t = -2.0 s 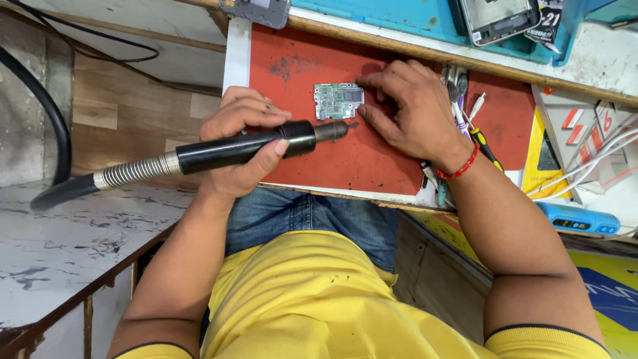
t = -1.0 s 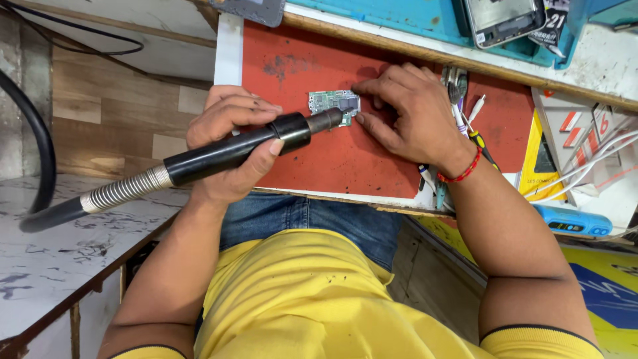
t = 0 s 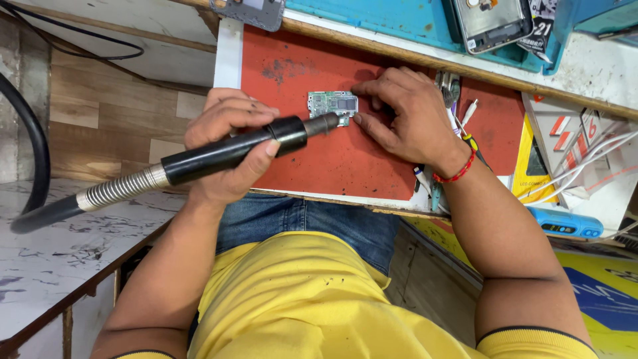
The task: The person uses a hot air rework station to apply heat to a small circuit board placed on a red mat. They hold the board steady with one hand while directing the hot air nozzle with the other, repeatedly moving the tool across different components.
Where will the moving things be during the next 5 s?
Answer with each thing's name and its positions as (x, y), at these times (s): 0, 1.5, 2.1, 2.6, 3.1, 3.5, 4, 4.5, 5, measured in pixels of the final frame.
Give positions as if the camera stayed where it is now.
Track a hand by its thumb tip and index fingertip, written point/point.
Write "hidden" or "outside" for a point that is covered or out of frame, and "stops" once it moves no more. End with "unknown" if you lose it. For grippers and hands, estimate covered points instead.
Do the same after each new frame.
left hand: (278, 144)/(267, 122) (277, 141)/(265, 120) (272, 127)/(260, 108) (273, 134)/(264, 115) (275, 139)/(265, 121) (278, 144)/(269, 123) (272, 138)/(263, 118) stops

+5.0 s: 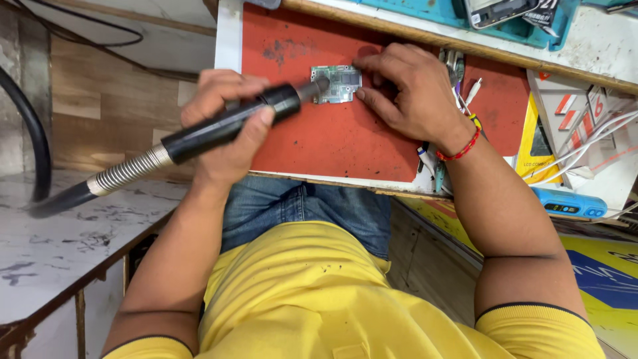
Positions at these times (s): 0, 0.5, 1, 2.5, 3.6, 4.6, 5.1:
black hot air gun handpiece: (230, 125) (229, 116) (228, 117) (231, 126) (247, 136) (236, 127) (229, 126)
left hand: (270, 114)/(258, 93) (267, 100)/(253, 81) (267, 102)/(253, 82) (275, 112)/(263, 95) (284, 124)/(273, 101) (275, 112)/(262, 90) (267, 107)/(256, 90)

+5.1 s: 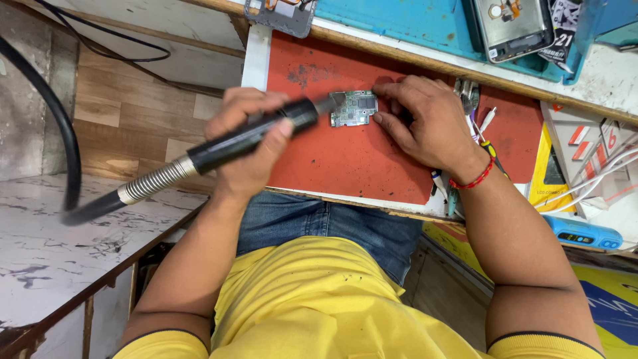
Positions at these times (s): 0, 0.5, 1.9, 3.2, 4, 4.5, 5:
black hot air gun handpiece: (252, 138) (253, 138) (260, 147) (264, 143) (269, 149) (260, 140) (257, 138)
left hand: (289, 122)/(279, 106) (291, 124)/(278, 107) (300, 142)/(291, 120) (300, 139)/(292, 119) (309, 147)/(301, 124) (300, 136)/(289, 116) (297, 133)/(287, 112)

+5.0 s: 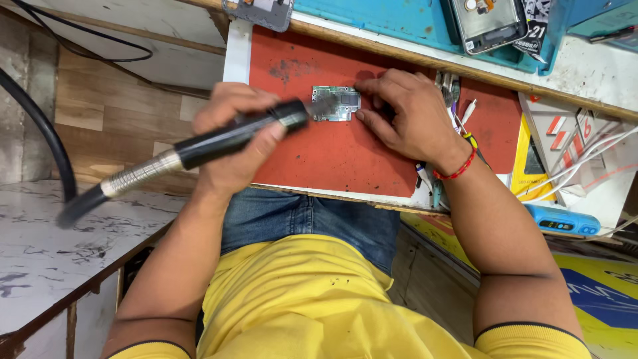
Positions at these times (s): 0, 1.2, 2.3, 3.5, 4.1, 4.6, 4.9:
black hot air gun handpiece: (241, 135) (229, 127) (240, 144) (238, 132) (253, 148) (240, 140) (222, 136)
left hand: (281, 129)/(271, 107) (262, 114)/(254, 97) (279, 129)/(269, 110) (277, 123)/(265, 104) (296, 148)/(284, 124) (281, 133)/(268, 110) (256, 119)/(248, 108)

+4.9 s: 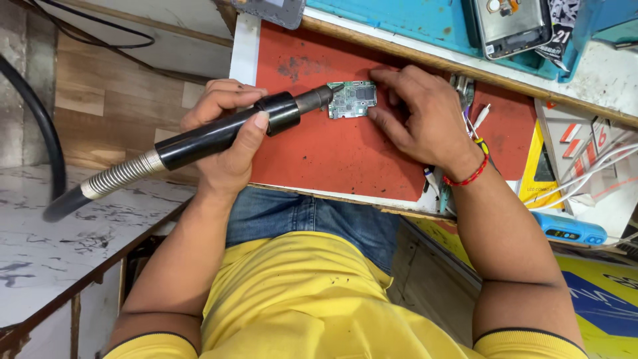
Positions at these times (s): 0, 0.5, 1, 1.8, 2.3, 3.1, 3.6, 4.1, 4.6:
black hot air gun handpiece: (227, 133) (230, 128) (233, 131) (247, 145) (250, 146) (247, 141) (243, 131) (244, 136) (248, 142)
left hand: (263, 115)/(255, 103) (261, 107)/(252, 92) (270, 116)/(261, 101) (290, 144)/(280, 118) (298, 144)/(287, 119) (293, 135)/(279, 106) (283, 122)/(271, 103) (284, 127)/(272, 103) (293, 135)/(279, 109)
right hand: (372, 112)/(372, 74) (366, 114)/(376, 77) (376, 113)/(377, 78) (375, 109)/(375, 81) (370, 115)/(369, 89) (369, 113)/(369, 85) (370, 107)/(370, 77) (370, 110)/(369, 78) (367, 116)/(367, 83)

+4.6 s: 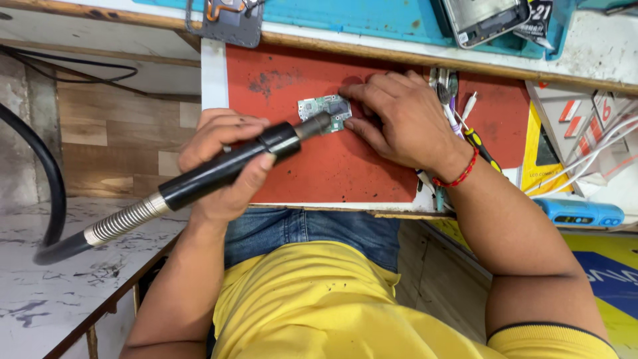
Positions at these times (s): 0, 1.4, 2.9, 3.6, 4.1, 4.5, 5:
black hot air gun handpiece: (229, 168) (229, 169) (228, 171) (228, 154) (220, 159) stops
small green circuit board: (325, 113) (322, 103) (320, 99) (330, 107) (324, 110) (321, 108) (319, 110)
left hand: (273, 154)/(256, 131) (280, 160)/(266, 136) (273, 165)/(257, 140) (267, 146)/(249, 126) (264, 156)/(249, 130) (256, 149)/(240, 125) (260, 146)/(244, 124)
right hand: (350, 124)/(345, 92) (351, 111)/(345, 82) (350, 113)/(346, 85) (355, 113)/(350, 86) (351, 118)/(347, 90) stops

